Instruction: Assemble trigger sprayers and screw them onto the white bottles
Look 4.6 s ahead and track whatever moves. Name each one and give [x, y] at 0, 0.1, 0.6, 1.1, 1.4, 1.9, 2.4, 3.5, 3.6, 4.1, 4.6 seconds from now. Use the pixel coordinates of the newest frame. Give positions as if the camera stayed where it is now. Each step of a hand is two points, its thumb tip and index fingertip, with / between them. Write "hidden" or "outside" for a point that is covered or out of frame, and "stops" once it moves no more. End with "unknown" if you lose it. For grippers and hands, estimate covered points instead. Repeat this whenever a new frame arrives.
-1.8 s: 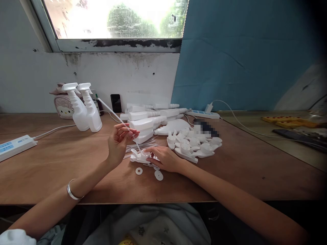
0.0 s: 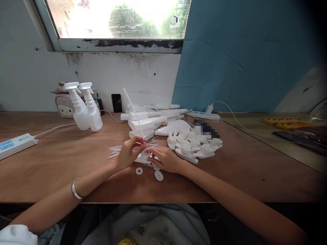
thin white dip tube: [136, 117] [137, 116] [144, 115] [139, 115] [146, 117] [148, 116] [149, 123] [153, 118] [149, 125] [98, 117] [129, 92]
white trigger sprayer head: [143, 158] [143, 158] [143, 158] [143, 157] [141, 158] [141, 158] [140, 159] [144, 152] [143, 152] [142, 143] [157, 130]
left hand: [146, 145]/[145, 143] [146, 146]/[145, 145] [148, 149]/[146, 148] [147, 149]/[145, 150] [146, 147]/[143, 149] [147, 150]/[144, 150] [148, 154]/[142, 148] [150, 158]/[147, 146] [149, 157]/[146, 145] [142, 140]/[137, 138] [134, 132]/[135, 120]
right hand: [147, 159]/[146, 154] [147, 159]/[146, 154] [148, 158]/[146, 154] [145, 145]/[146, 146] [143, 144]/[144, 147] [144, 145]/[146, 148] [145, 146]/[147, 151] [144, 146]/[146, 148] [143, 148]/[145, 145] [142, 149]/[144, 143] [159, 130]/[161, 132]

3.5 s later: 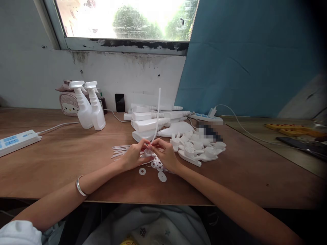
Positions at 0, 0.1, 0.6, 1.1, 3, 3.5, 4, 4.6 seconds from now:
thin white dip tube: [158, 118] [153, 126] [104, 116] [136, 92] [173, 110] [171, 110] hidden hidden
white trigger sprayer head: [148, 152] [146, 152] [146, 144] [161, 131] [211, 117] [211, 116] [183, 122] [179, 132]
white plastic bottle: [148, 124] [148, 124] [148, 124] [145, 125] hidden hidden [135, 129] hidden
left hand: [154, 158]/[151, 147] [153, 157]/[150, 146] [147, 140]/[142, 139] [138, 132]/[139, 120] unknown
right hand: [148, 146]/[150, 148] [147, 148]/[149, 145] [147, 149]/[148, 143] [164, 131]/[166, 133] [219, 112]/[217, 116] [219, 112]/[216, 116] [189, 116]/[187, 120] [171, 134]/[177, 125]

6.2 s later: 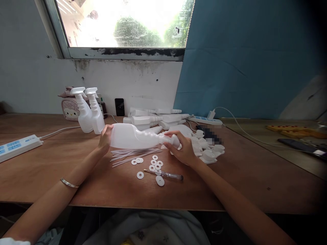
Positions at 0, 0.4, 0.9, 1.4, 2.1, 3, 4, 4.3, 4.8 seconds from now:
white trigger sprayer head: [173, 142] [171, 141] [174, 139] [176, 138] [176, 138] [173, 140] [173, 140] [171, 140] [169, 148]
white plastic bottle: [133, 137] [130, 135] [134, 128] [135, 131] [139, 127] [135, 132] stops
right hand: [165, 142]/[166, 137] [164, 140]/[165, 138] [167, 135]/[169, 134] [169, 133]/[171, 133] [169, 133]/[171, 134] [165, 138]/[167, 137] stops

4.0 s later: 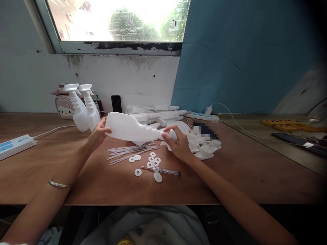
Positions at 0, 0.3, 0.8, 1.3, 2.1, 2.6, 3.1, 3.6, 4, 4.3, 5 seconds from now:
white trigger sprayer head: [171, 137] [169, 137] [166, 144] [160, 149] [160, 140] [161, 139] [157, 143] [155, 147] [94, 94] [91, 93] [102, 91]
white plastic bottle: [130, 129] [130, 130] [130, 131] [127, 129] [123, 125] [124, 126] [124, 125] [112, 142] [95, 126] [100, 127] [107, 120]
left hand: [112, 131]/[113, 118] [118, 132]/[114, 120] [116, 130]/[120, 123] [113, 128]/[117, 121] [106, 124]/[108, 118] [108, 125]/[111, 118] [117, 127]/[120, 116] [142, 142]/[151, 137] [105, 102]/[101, 101] [101, 102]/[97, 98] [110, 133]/[102, 129]
right hand: [163, 134]/[165, 134] [161, 135]/[163, 134] [161, 133]/[161, 129] [152, 145]/[154, 144] [152, 144]/[152, 136] [163, 139]/[153, 133] [160, 143]/[149, 143] [155, 152]/[152, 156] [154, 151]/[152, 154] [155, 150]/[151, 151] [155, 151]/[150, 151]

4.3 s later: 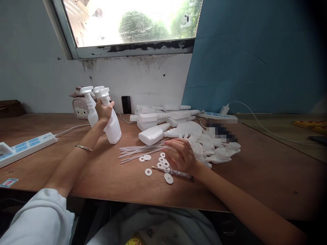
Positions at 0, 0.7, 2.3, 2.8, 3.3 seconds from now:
white trigger sprayer head: [104, 94] [114, 92] [103, 91] stops
white plastic bottle: [112, 127] [118, 120] [110, 114] stops
left hand: [113, 103]/[110, 99] [120, 132]/[114, 128] unknown

